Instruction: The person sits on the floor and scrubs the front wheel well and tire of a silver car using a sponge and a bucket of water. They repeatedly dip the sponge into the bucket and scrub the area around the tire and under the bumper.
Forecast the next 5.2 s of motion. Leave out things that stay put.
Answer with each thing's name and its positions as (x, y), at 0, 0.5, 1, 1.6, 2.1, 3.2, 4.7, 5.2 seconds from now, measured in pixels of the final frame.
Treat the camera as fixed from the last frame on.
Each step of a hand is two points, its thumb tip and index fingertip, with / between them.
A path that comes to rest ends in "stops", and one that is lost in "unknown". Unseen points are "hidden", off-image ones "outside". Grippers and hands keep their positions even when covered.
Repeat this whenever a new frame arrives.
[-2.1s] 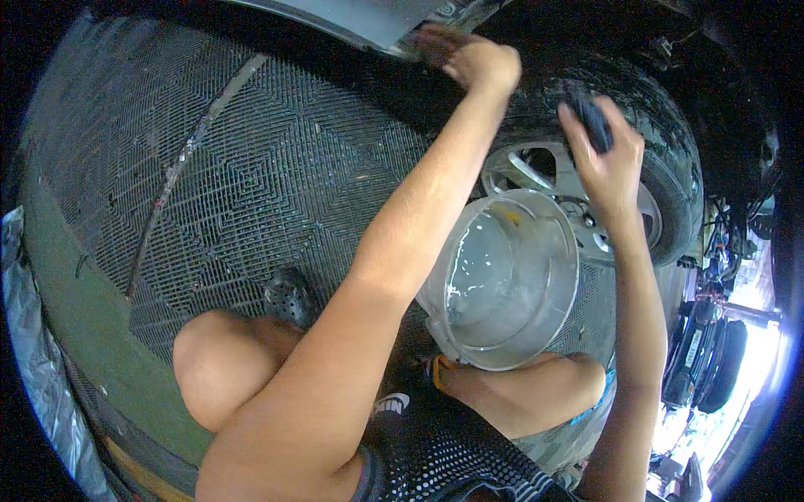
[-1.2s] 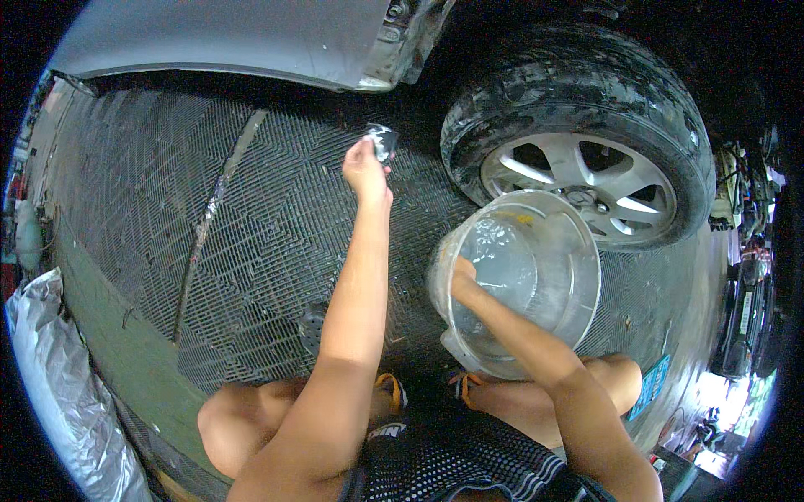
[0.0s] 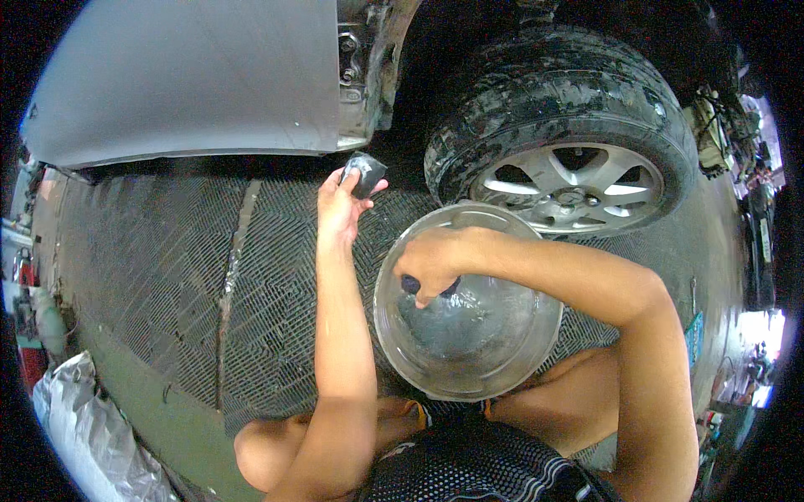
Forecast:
dark blue cloth: (427, 286) hidden hidden hidden (434, 271) stops
black sanding sponge: (364, 174) (335, 123) (302, 115) (356, 149) (380, 165) (390, 84) (390, 40) (396, 64)
left hand: (358, 169)/(361, 164) (322, 116)/(332, 115) (301, 97)/(315, 113) (364, 131)/(361, 142) (392, 197)/(390, 168) (416, 212)/(405, 217) stops
right hand: (427, 306)/(409, 280) (458, 278)/(445, 269) (450, 285)/(440, 278) (443, 278)/(434, 271) (376, 149)/(373, 156) (365, 72)/(393, 72) (358, 39)/(396, 42) (364, 55)/(394, 53)

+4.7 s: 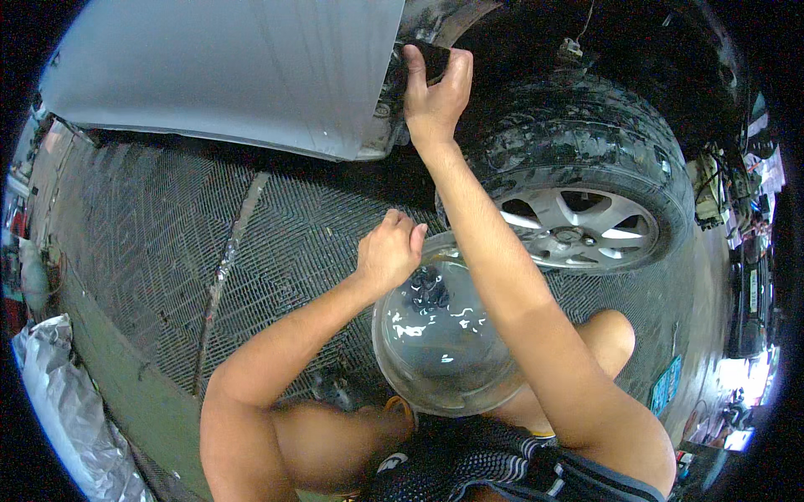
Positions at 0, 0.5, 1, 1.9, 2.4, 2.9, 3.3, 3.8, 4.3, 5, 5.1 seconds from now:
black sanding sponge: (428, 61) (429, 85) (426, 42) (424, 70) (410, 87) (432, 65) (409, 100) (380, 81) (364, 84) (370, 75) (376, 78)
left hand: (421, 228)/(407, 232) (419, 227)/(408, 230) (422, 229)/(409, 232) (420, 229)/(407, 233) (418, 229)/(406, 230) (420, 227)/(408, 230) (419, 227)/(407, 229) (411, 226)/(399, 228) (406, 228)/(397, 226) stops
right hand: (398, 54)/(434, 64) (400, 71)/(429, 74) (398, 43)/(436, 54) (404, 63)/(426, 65) (395, 78)/(416, 84) (411, 60)/(427, 55) (396, 87)/(415, 88) (379, 86)/(388, 76) (367, 93)/(375, 81) (371, 88)/(379, 77) (376, 86)/(384, 75)

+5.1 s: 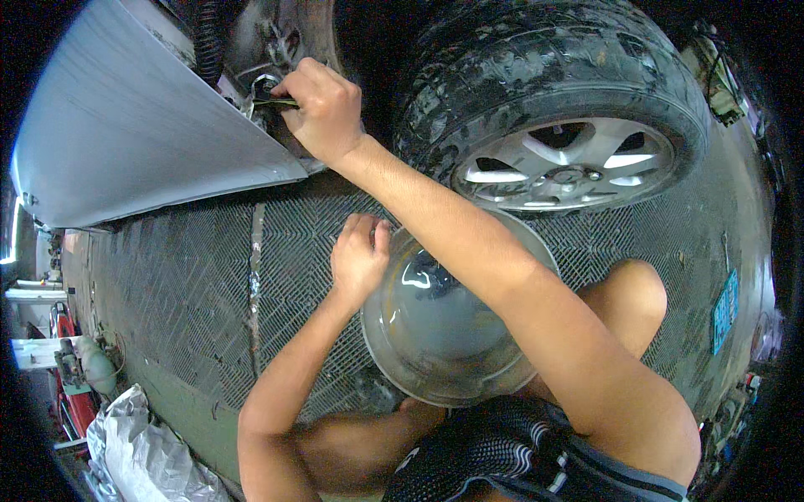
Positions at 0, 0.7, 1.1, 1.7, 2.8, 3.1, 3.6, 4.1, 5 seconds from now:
dark blue cloth: (430, 276) (430, 276) (430, 276) (430, 276) (430, 276) (430, 276) (430, 276) (430, 276) (378, 278)
black sanding sponge: (278, 102) (298, 118) (285, 105) (331, 144) (297, 120) (310, 148) (316, 149) (319, 155) (283, 113)
left hand: (380, 226)/(376, 224) (383, 226)/(378, 229) (383, 229)/(379, 227) (422, 267)/(421, 255) (352, 259)/(352, 254) (441, 340)/(432, 342) (332, 191)/(310, 200) (392, 306)/(384, 303) (375, 296)/(360, 276)
right hand: (284, 108)/(282, 96) (292, 112)/(297, 105) (274, 111)/(289, 105) (314, 155)/(328, 138) (283, 119)/(296, 107) (303, 143)/(318, 134) (304, 143)/(308, 132) (316, 155)/(322, 137) (263, 118)/(272, 103)

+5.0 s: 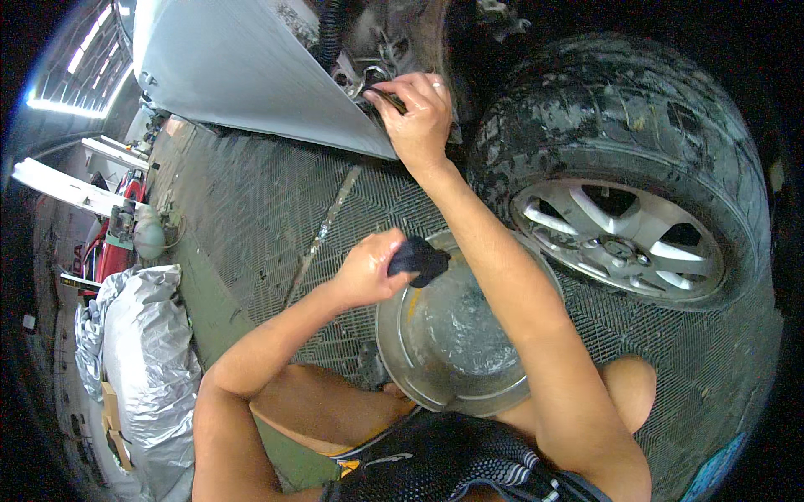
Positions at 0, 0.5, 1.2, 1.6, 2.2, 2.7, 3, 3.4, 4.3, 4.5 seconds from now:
dark blue cloth: (415, 261) (425, 269) (406, 275) (409, 273) (410, 273) (407, 273) (423, 270) (423, 269) (480, 336) (479, 355)
black sanding sponge: (388, 98) (404, 102) (376, 106) (371, 96) (373, 92) (374, 87) (408, 102) (406, 102) (442, 142) (428, 153)
left hand: (408, 277)/(402, 254) (420, 287)/(419, 259) (406, 285)/(408, 256) (406, 282)/(410, 253) (410, 283)/(409, 256) (410, 284)/(409, 256) (411, 281)/(409, 258) (417, 283)/(415, 259) (473, 344)/(492, 327) (469, 359)/(483, 353)
right hand: (371, 97)/(381, 87) (384, 97)/(393, 93) (366, 95)/(369, 98) (358, 95)/(366, 105) (356, 90)/(374, 99) (355, 78)/(375, 92) (386, 92)/(400, 97) (393, 92)/(409, 94) (422, 139)/(433, 133) (408, 153)/(419, 146)

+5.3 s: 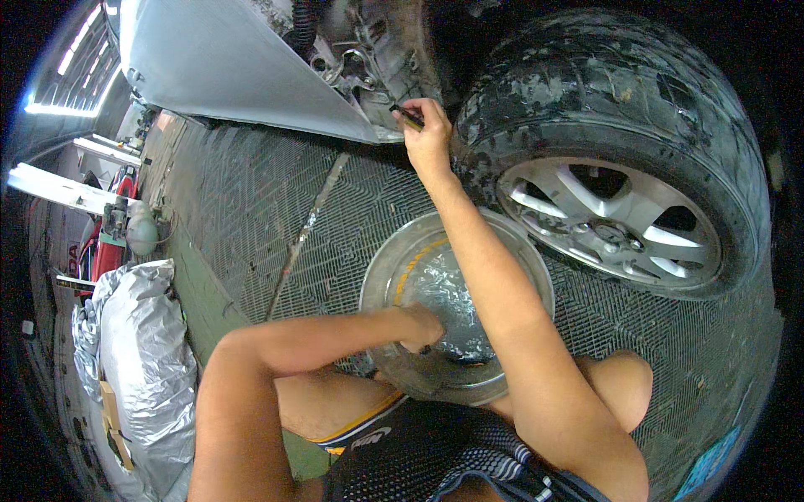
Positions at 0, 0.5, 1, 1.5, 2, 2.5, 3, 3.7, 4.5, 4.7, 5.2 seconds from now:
dark blue cloth: (425, 343) (420, 308) (412, 257) (408, 250) (404, 243) stops
black sanding sponge: (408, 115) (415, 111) (421, 105) (414, 101) (421, 78) (417, 65) (412, 21) outside (431, 192) (451, 230) (436, 122)
left hand: (412, 346)/(423, 334) (419, 114)/(406, 94) (415, 264)/(410, 251) (439, 272)/(434, 260) (441, 273)/(437, 260) (437, 270)/(436, 260) (437, 273)/(441, 262) (439, 276)/(442, 261) (438, 275)/(443, 263) (439, 271)/(442, 260) (440, 281)/(441, 268)
right hand: (395, 114)/(404, 105) (401, 98)/(408, 86) (406, 99)/(424, 98) (405, 94)/(419, 93) (402, 70)/(414, 67) (397, 63)/(422, 58) (410, 29)/(407, 17) outside (405, 183)/(424, 171) (439, 230)/(448, 221) (454, 291)/(461, 285)

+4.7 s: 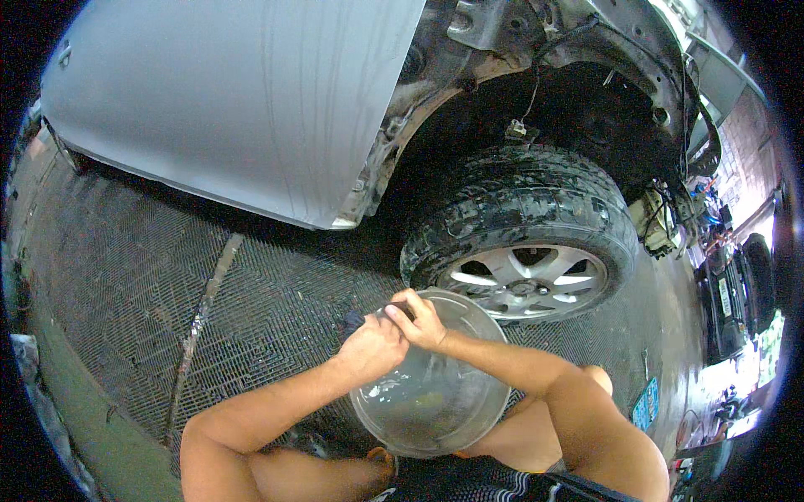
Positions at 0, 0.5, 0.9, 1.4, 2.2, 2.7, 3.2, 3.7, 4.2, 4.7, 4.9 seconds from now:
dark blue cloth: (356, 321) (350, 324) (352, 322) (356, 322) (353, 324) (354, 323) (353, 323) (354, 326) (376, 337) (401, 349) (403, 351)
black sanding sponge: (398, 310) (428, 217) (462, 104) hidden hidden hidden hidden hidden (397, 274) (417, 324) (412, 327)
left hand: (391, 348)/(389, 338) (392, 357)/(391, 345) (392, 353)/(392, 343) (389, 355)/(393, 343) (391, 356)/(395, 345) (390, 357)/(393, 347) (390, 354)/(392, 345) (389, 359)/(390, 346) (404, 335)/(388, 305) (408, 323)/(404, 307) (406, 321)/(415, 306)
right hand: (389, 311)/(392, 303) (368, 369)/(371, 362) (455, 112)/(470, 102) (452, 72)/(447, 66) (440, 29)/(442, 18) (455, 48)/(457, 43) (442, 68)/(445, 67) (442, 55)/(450, 46) (383, 271)/(400, 268) (406, 308)/(380, 321) (388, 323)/(370, 331)

